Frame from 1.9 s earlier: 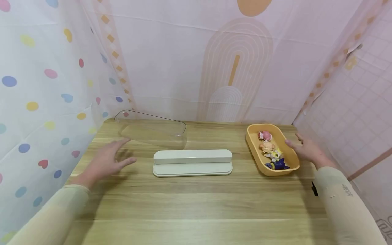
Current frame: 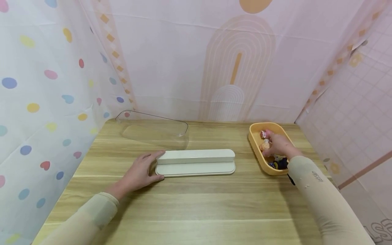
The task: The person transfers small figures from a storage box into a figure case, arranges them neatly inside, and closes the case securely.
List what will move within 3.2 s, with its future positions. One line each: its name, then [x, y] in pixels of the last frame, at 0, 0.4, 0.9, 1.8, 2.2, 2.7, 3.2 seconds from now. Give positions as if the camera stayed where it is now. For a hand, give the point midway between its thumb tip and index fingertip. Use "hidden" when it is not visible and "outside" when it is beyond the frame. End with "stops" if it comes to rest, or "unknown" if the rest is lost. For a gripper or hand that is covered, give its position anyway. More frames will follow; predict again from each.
orange figure with white hat: [265, 146] [265, 145] [265, 147] [266, 145] [264, 142] [267, 136] [258, 128]
right hand: [255, 143] [254, 144] [254, 139] [256, 137] [253, 139] [257, 136] [251, 126]

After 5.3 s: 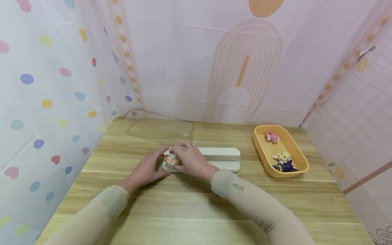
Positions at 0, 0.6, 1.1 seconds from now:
right hand: [163, 159] [179, 149] unknown

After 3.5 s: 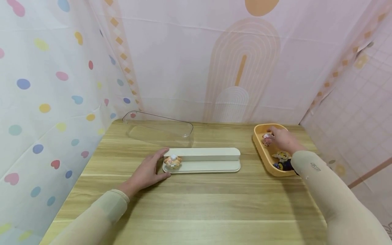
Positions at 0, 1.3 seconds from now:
pink figure with white hat: [267, 139] [268, 129]

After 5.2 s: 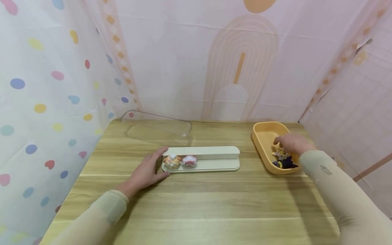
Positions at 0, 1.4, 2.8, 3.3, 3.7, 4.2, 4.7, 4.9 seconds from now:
yellow and white figure: [278, 150] [275, 148] [276, 133] [250, 136] [226, 148] [207, 158] [203, 160] [203, 160]

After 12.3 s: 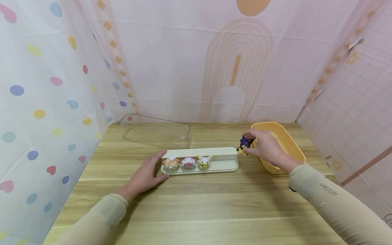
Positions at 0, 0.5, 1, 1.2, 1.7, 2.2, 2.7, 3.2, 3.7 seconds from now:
dark blue figure: hidden [233, 151] [228, 155] [226, 156] [224, 157] [220, 158] stops

